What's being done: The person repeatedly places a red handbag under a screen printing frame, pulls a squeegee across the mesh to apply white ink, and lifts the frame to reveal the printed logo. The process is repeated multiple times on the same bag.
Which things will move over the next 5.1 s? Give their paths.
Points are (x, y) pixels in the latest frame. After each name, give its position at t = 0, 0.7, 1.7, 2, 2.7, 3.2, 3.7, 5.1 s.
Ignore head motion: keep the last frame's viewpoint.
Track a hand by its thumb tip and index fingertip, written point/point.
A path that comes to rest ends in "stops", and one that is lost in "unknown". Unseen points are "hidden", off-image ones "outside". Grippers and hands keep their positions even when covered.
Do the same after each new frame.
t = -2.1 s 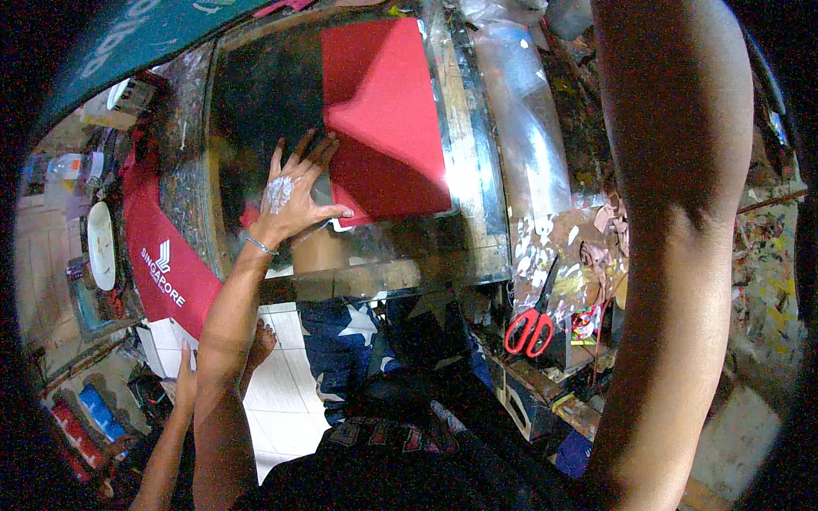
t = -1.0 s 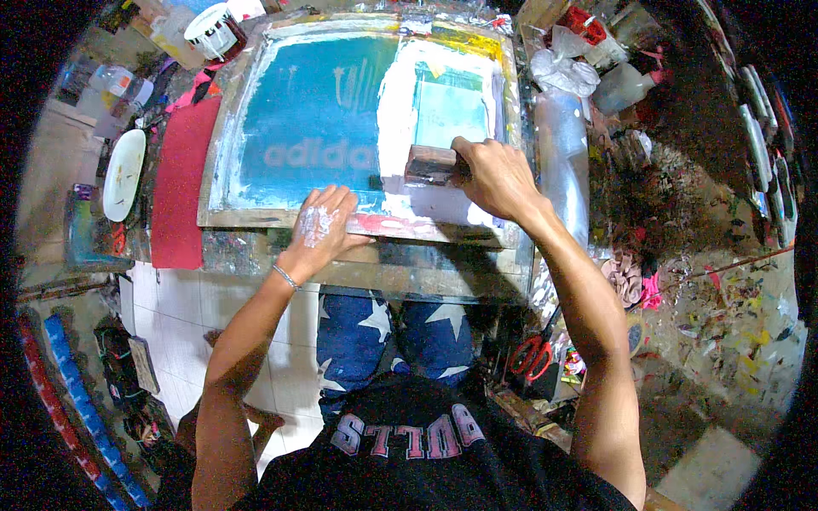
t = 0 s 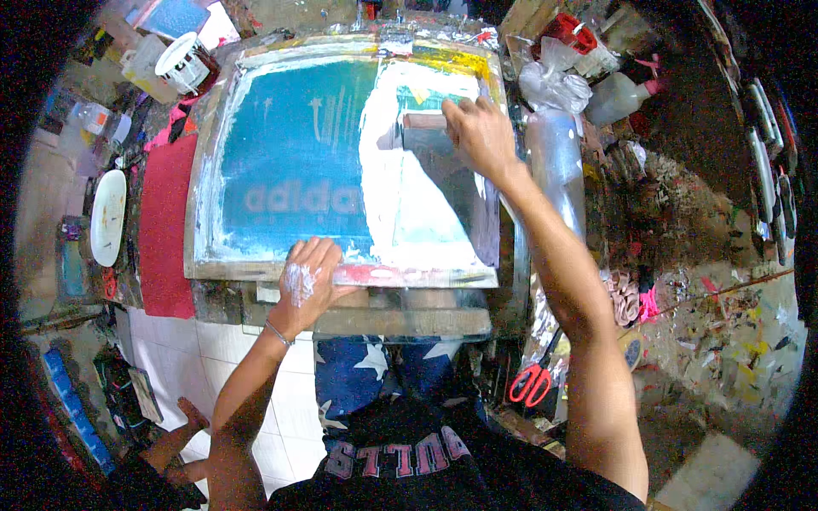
wooden-handled squeegee: (432, 125) (433, 67) (438, 211) (441, 183) (387, 175) (429, 210) (433, 240) (427, 240)
right hand: (453, 125)/(449, 114) (447, 77)/(451, 60) (463, 214)/(463, 207) (466, 192)/(465, 178) (411, 165)/(397, 153) (454, 214)/(453, 204) (458, 247)/(459, 237) (450, 241)/(453, 228)

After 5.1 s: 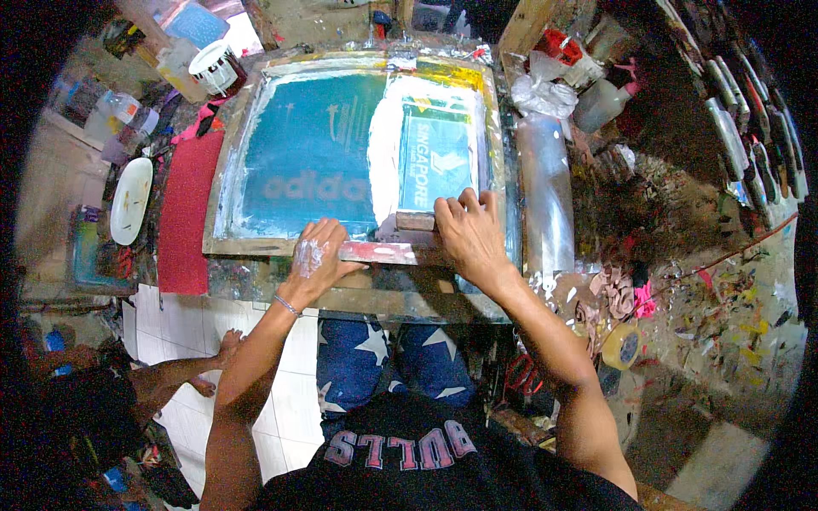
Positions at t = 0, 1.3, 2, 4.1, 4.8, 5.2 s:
wooden screen printing frame with teal mesh: (358, 153) hidden outside hidden (353, 152) (353, 152)
wooden-handled squeegee: (424, 222) hidden outside hidden (424, 184) (427, 153)
red fabric bag: hidden (432, 178) (344, 153) hidden hidden hidden
left hand: (359, 266)/(343, 241) (410, 117)/(405, 99) (290, 119)/(287, 106) (331, 118)/(283, 46) (346, 261)/(339, 226) (347, 265)/(339, 234)

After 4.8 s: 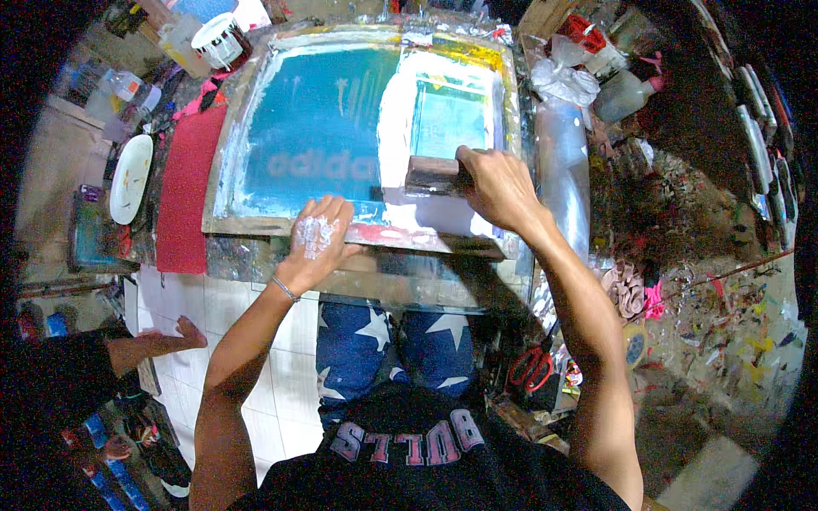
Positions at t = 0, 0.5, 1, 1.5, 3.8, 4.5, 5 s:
wooden screen printing frame with teal mesh: (364, 134) (364, 134) (365, 139) (371, 131) outside (372, 133) (377, 138)
wooden-handled squeegee: (440, 172) (443, 138) (440, 82) (437, 204) hidden (432, 207) (433, 204)
left hand: (353, 249)/(347, 212) (354, 253)/(347, 221) (352, 256)/(341, 228) (355, 246)/(341, 222) (419, 82)/(410, 57) (345, 260)/(337, 230) (337, 271)/(332, 244)
right hand: (462, 182)/(469, 171) (465, 145)/(460, 131) (463, 85)/(460, 82) (458, 205)/(462, 191) unknown

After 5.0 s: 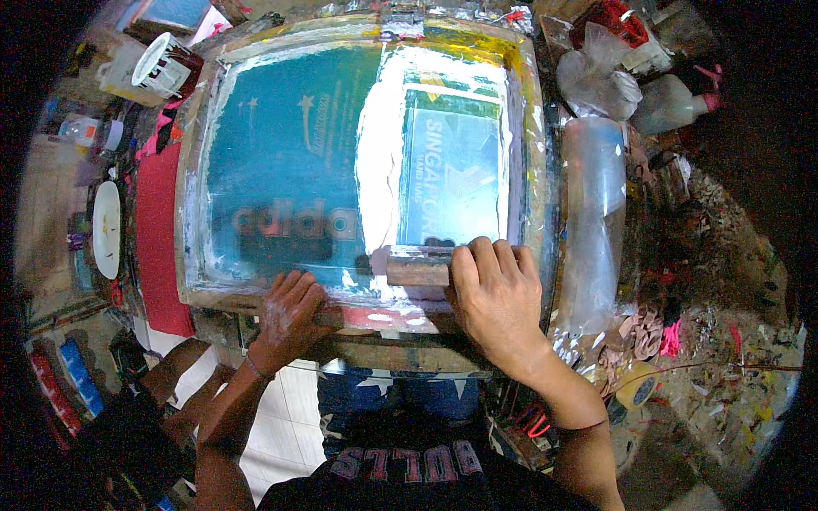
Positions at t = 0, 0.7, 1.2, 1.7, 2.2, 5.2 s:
wooden-handled squeegee: (428, 268) (447, 227) (425, 44) (427, 245) (436, 285) hidden
left hand: (328, 323)/(317, 301) (342, 313)/(323, 287) (343, 317)/(326, 285) (342, 313)/(322, 288) (342, 310)/(322, 279) (134, 194)/(118, 175)
right hand: (459, 275)/(463, 261) (478, 234)/(488, 217) (454, 56)/(451, 42) (443, 226)/(433, 215) (465, 286)/(457, 267) unknown

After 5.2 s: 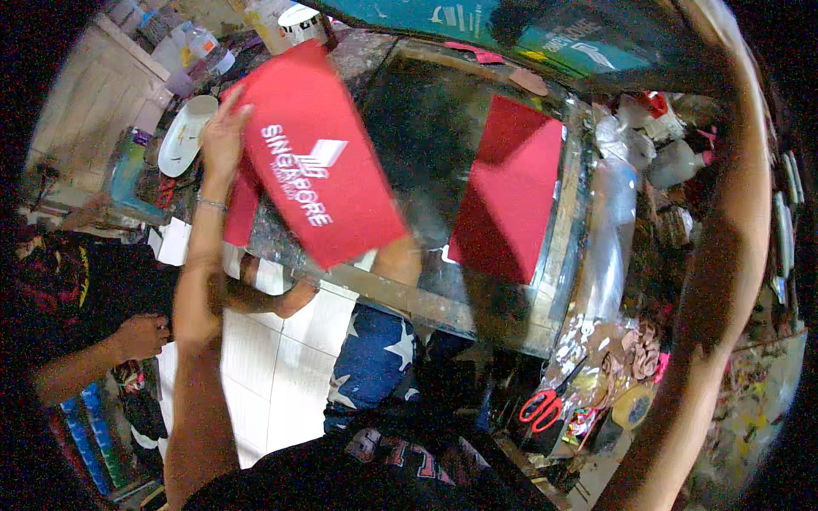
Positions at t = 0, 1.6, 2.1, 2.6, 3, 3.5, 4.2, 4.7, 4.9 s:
wooden screen printing frame with teal mesh: hidden hidden hidden (498, 36) (471, 134) (436, 155) stops
wooden-handled squeegee: hidden hidden hidden hidden (525, 186) (501, 197) (515, 132) (523, 109) (518, 144)
red fabric bag: (313, 160) (282, 166) (282, 166) hidden hidden hidden hidden hidden hidden
left hand: (254, 104)/(244, 84) (452, 249)/(471, 188) (454, 250)/(471, 188) (463, 226)/(466, 164) (378, 200)/(387, 150) (406, 260)/(397, 229) (400, 270)/(392, 237) stops

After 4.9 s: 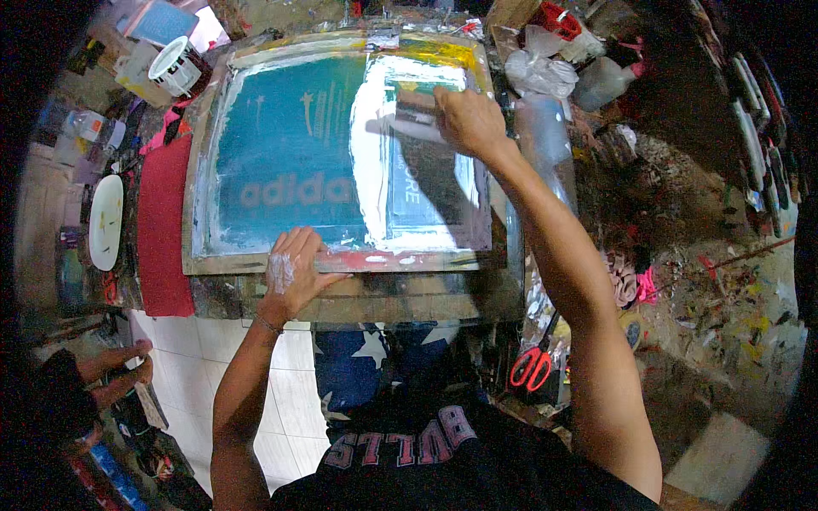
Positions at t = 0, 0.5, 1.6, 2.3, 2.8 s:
wooden-handled squeegee: (422, 110) (428, 193) (381, 144) (424, 185) (410, 111)
right hand: (444, 110)/(439, 100) (456, 200)/(454, 189) (403, 138)/(391, 129) (456, 189)/(451, 179) (433, 117)/(427, 107)

